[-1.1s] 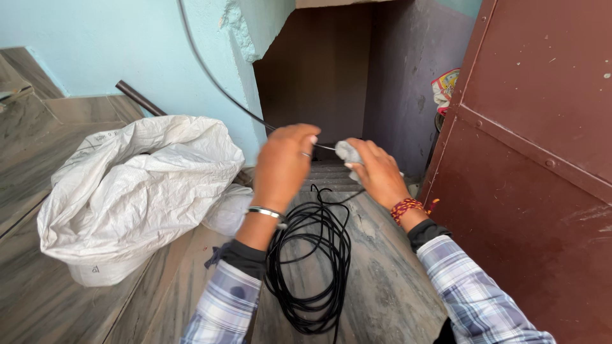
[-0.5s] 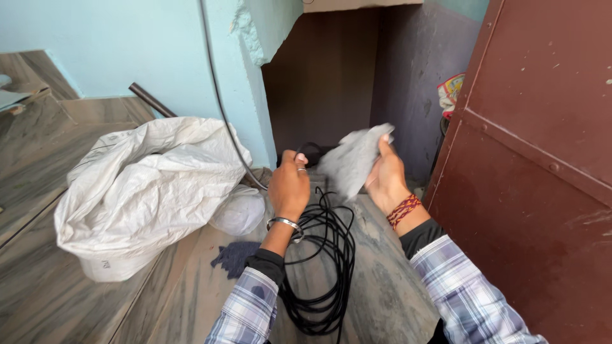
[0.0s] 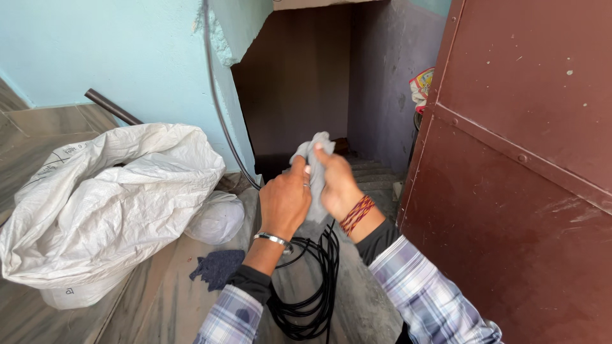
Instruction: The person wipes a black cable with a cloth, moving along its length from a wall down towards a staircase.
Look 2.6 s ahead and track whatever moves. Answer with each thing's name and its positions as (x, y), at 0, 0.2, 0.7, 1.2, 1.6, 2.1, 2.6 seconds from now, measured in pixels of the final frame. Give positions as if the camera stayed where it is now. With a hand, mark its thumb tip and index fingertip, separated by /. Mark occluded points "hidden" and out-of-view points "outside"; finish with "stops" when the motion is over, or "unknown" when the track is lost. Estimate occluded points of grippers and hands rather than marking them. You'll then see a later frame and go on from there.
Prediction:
black cable: (312, 174) (334, 172) (326, 174) (300, 177) (311, 182) (298, 175) (288, 211)
light grey cloth: (314, 167) (325, 161) (324, 170) (307, 167) (374, 159) (299, 329) (299, 329)
left hand: (307, 171)/(300, 170) (326, 194)/(320, 193) (320, 189)/(312, 187) (300, 177)/(294, 174) (298, 195)/(290, 194) (292, 180)/(282, 183) (274, 199)/(273, 196)
right hand: (317, 143)/(308, 149) (345, 127)/(331, 131) (336, 140)/(332, 143) (305, 159)/(298, 159) (392, 123)/(373, 126) (325, 191)/(323, 198) (300, 277)/(297, 268)

